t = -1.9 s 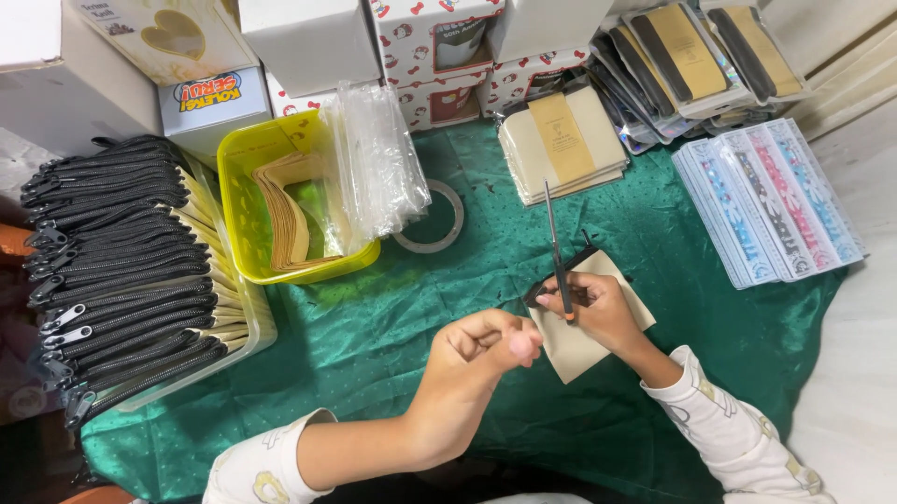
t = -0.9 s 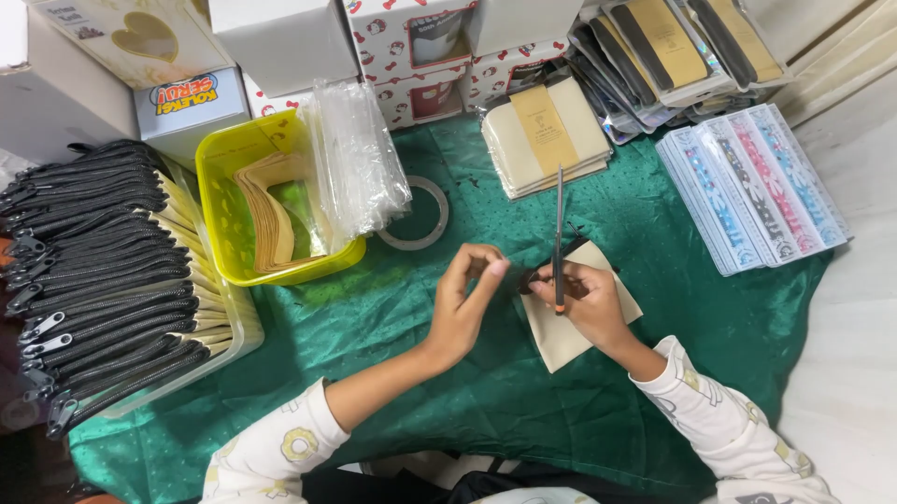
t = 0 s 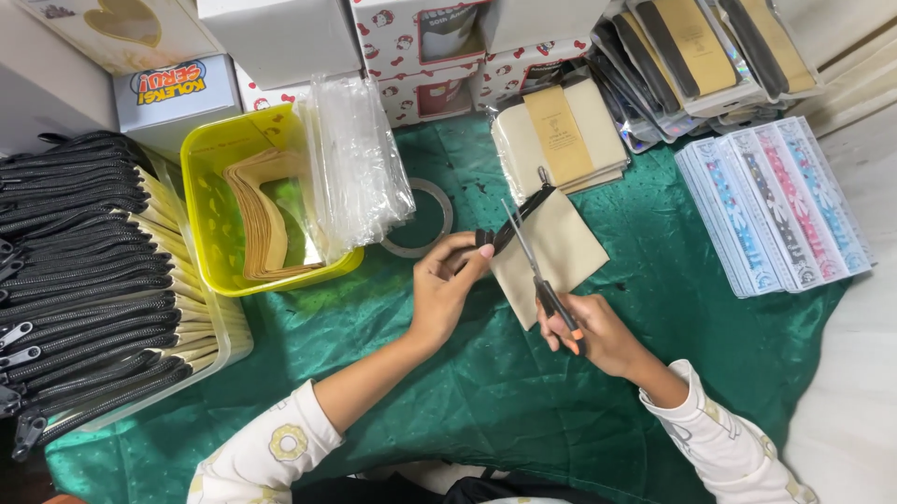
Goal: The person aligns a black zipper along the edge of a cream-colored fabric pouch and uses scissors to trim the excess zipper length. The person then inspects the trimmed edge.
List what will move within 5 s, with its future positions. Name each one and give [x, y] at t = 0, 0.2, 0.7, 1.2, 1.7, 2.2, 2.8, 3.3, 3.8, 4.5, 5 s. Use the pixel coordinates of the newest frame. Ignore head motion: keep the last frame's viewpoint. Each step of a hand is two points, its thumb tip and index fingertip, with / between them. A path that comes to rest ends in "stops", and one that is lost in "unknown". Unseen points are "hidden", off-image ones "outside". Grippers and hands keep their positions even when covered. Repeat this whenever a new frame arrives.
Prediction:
black and orange scissors: [537, 276] [533, 279] [520, 282] stops
right hand: [546, 316]/[547, 336] [539, 321]/[552, 340] [531, 322]/[557, 345] [533, 323]/[560, 344] [537, 317]/[568, 343] [536, 315]/[566, 344] stops

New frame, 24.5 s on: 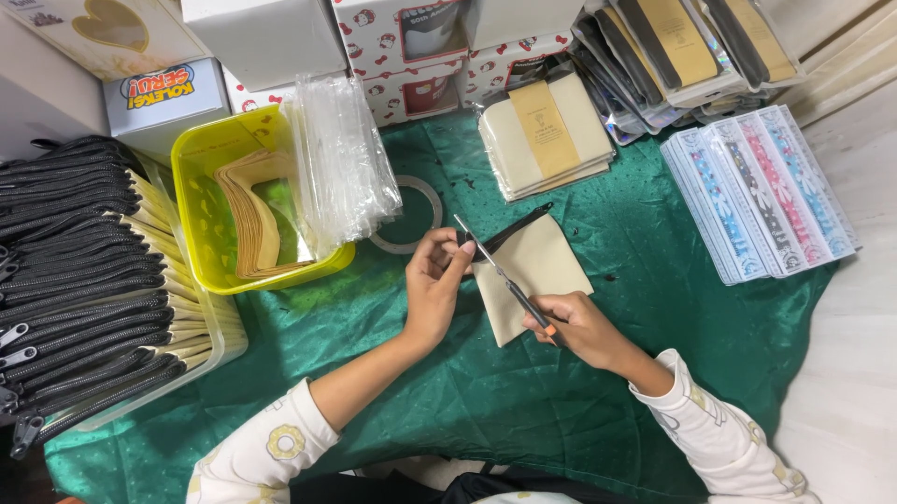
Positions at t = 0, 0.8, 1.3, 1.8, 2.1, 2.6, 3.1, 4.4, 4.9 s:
black and orange scissors: [506, 279] [507, 278] [506, 278] [506, 279] [522, 266] [510, 277] stops
right hand: [519, 316]/[548, 341] [526, 306]/[545, 336] [527, 306]/[543, 336] [526, 311]/[544, 335] [530, 299]/[532, 330] [526, 306]/[524, 336] [529, 312]/[532, 340] [527, 313]/[539, 340] [527, 311]/[543, 338]

